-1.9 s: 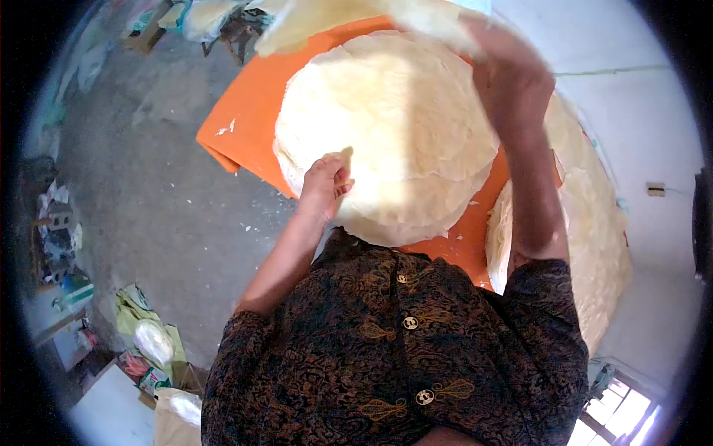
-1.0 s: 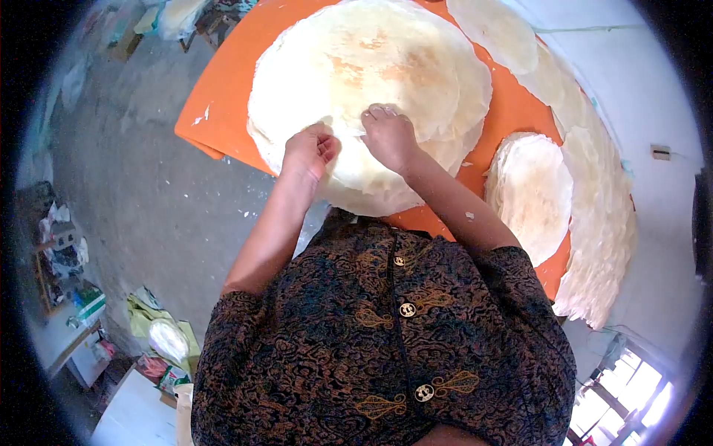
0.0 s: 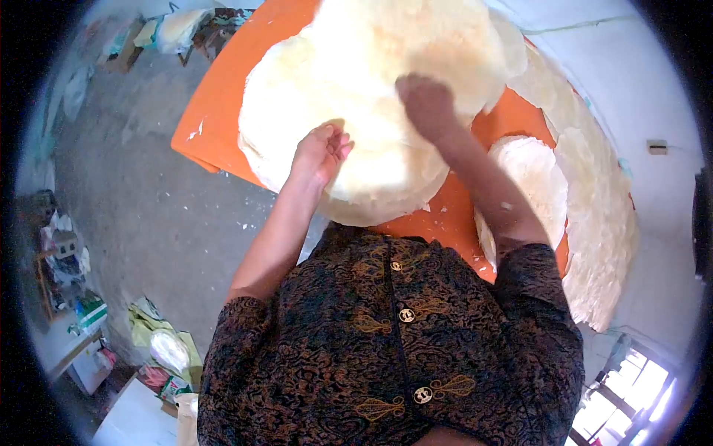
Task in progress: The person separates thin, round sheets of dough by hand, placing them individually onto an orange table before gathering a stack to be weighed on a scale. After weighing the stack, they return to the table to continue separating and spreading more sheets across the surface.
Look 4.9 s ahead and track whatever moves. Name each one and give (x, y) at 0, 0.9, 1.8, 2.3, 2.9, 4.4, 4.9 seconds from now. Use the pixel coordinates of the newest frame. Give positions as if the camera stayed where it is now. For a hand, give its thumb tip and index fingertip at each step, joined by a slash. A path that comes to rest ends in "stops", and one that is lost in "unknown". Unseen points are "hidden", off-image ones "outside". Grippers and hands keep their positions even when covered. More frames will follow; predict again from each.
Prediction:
stack of thin round dough sheets: (407, 45) (408, 61) (415, 67) (420, 70) (383, 76) (406, 4) (361, 127)
left hand: (330, 127)/(340, 125) (332, 99)/(328, 99) (339, 104)/(335, 105) (346, 87)/(347, 89) (299, 172)/(299, 172) (307, 142)/(339, 155) (289, 141)/(307, 140)
right hand: (414, 95)/(410, 93) (396, 117)/(396, 115) (401, 117)/(397, 116) (391, 120)/(397, 109) (387, 124)/(380, 116) outside (442, 161)/(436, 160)

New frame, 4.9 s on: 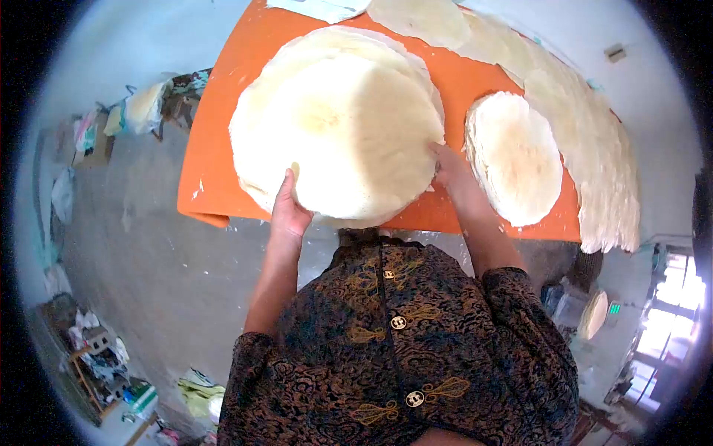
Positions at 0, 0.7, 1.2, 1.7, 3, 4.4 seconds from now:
stack of thin round dough sheets: (345, 136) (407, 126) (576, 157) (556, 172) (553, 171) (510, 153)
left hand: (287, 168)/(302, 163) (318, 139)/(329, 135) (528, 126)/(515, 119) (512, 144)/(501, 142) (516, 207)/(512, 224) (312, 239)/(331, 247)
right hand: (426, 141)/(420, 143) (453, 114)/(450, 106) (601, 177)/(597, 172) (570, 178)/(566, 180) (548, 155)/(558, 145) (324, 167)/(317, 160)

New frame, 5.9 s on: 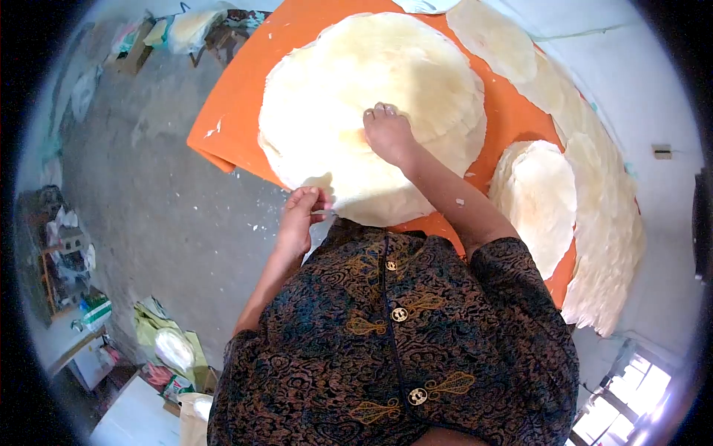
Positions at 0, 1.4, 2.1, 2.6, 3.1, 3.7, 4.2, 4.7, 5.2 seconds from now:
stack of thin round dough sheets: (384, 78) (372, 135) (383, 27) (351, 82) (356, 86) (353, 94) (353, 102) (352, 30) (397, 85)
left hand: (314, 188)/(320, 191) (326, 192)/(328, 188) (282, 168)/(287, 169) (262, 142)/(264, 142) (271, 144)/(268, 141) (269, 122)/(276, 125) (277, 113)/(289, 115) (259, 110)/(284, 118) (318, 137)/(326, 140)
right hand: (370, 127)/(374, 116) (362, 217)/(367, 195) (390, 71)/(382, 62) (345, 130)/(345, 130) (348, 135)/(348, 132) (342, 147)/(338, 143) (334, 165)/(332, 145) (410, 54)/(414, 53) (384, 140)/(383, 139)

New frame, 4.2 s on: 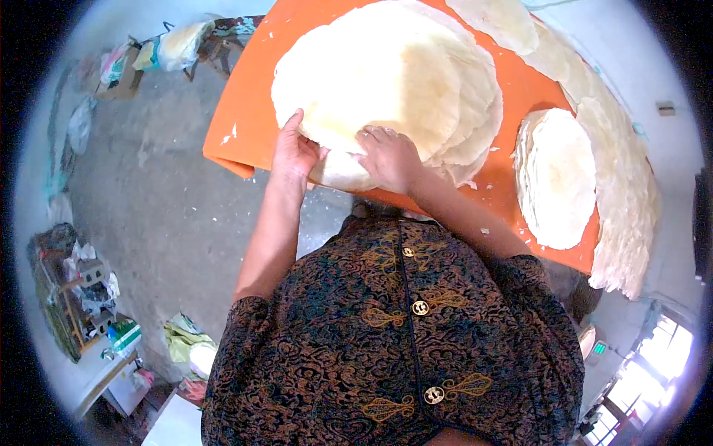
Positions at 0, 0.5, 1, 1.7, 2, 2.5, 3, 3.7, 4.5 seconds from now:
stack of thin round dough sheets: (377, 89) (367, 17) (415, 68) (420, 75) (425, 76) (420, 74) (439, 21) (366, 108) (362, 103)
left hand: (299, 109)/(310, 110) (281, 107)/(307, 113) (343, 128)/(351, 130) (359, 127)/(360, 126) (360, 119)/(361, 120) (361, 116)/(371, 117) (311, 179)/(309, 181) (318, 169)/(319, 163) (321, 166)/(330, 155)
right hand: (367, 154)/(363, 134) (429, 36)/(432, 35) (411, 123)/(409, 122) (415, 123)/(410, 121) (419, 129)/(417, 124) (406, 133)/(410, 122) (437, 32)/(436, 22) (383, 167)/(378, 157) (371, 175)/(366, 158)

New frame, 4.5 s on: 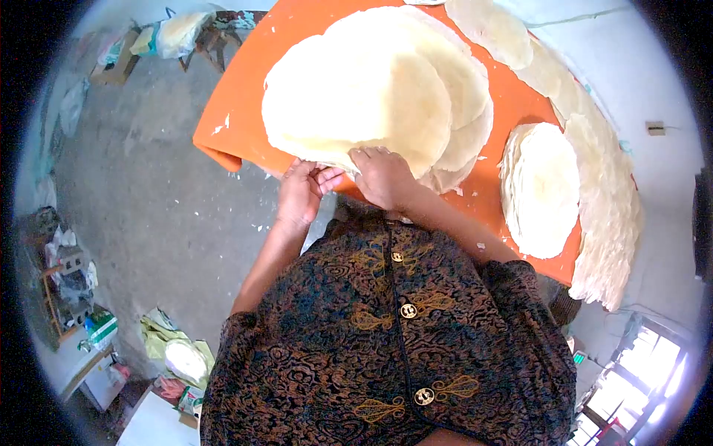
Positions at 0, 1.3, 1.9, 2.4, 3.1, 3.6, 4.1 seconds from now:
stack of thin round dough sheets: (359, 103) (419, 122) (480, 126) (581, 202) (558, 205) stops
left hand: (313, 162)/(322, 151) (347, 124)/(363, 128) (380, 107)/(388, 109) (551, 187)/(545, 173) (538, 193)/(518, 182) (527, 182)/(518, 179) (521, 179)/(511, 175)
right hand: (362, 173)/(358, 157) (483, 156)/(473, 152) (523, 139)/(519, 130) (605, 234)/(601, 233) (574, 226)/(577, 227) (573, 219)/(571, 222) (575, 217)/(588, 215)

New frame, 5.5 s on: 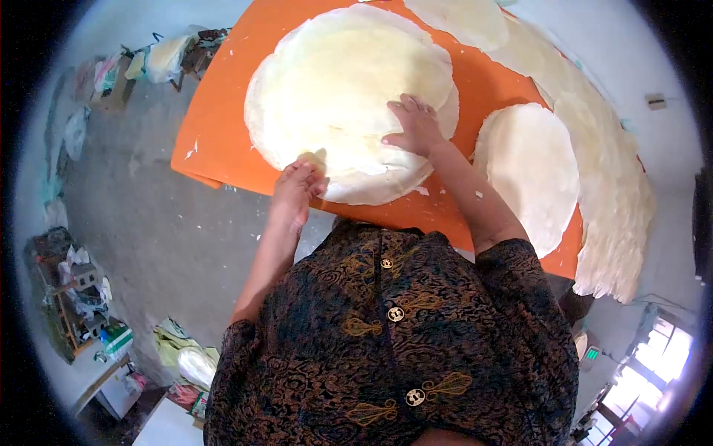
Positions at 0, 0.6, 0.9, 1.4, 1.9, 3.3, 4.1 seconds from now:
stack of thin round dough sheets: (351, 98) (365, 72) (360, 95) (354, 97) (350, 110) (338, 58) (331, 85)
left hand: (305, 163)/(309, 162) (319, 148)/(319, 152) (315, 148)/(322, 149) (311, 144)/(321, 151) (289, 174)/(290, 176) (260, 147)/(256, 148) (253, 129)/(261, 132)
right hand: (392, 135)/(393, 104) (407, 93)/(394, 79) (379, 158)/(371, 139) (359, 146)/(361, 134) (354, 170)/(349, 166) (316, 109)/(316, 106) (312, 140)/(320, 129)

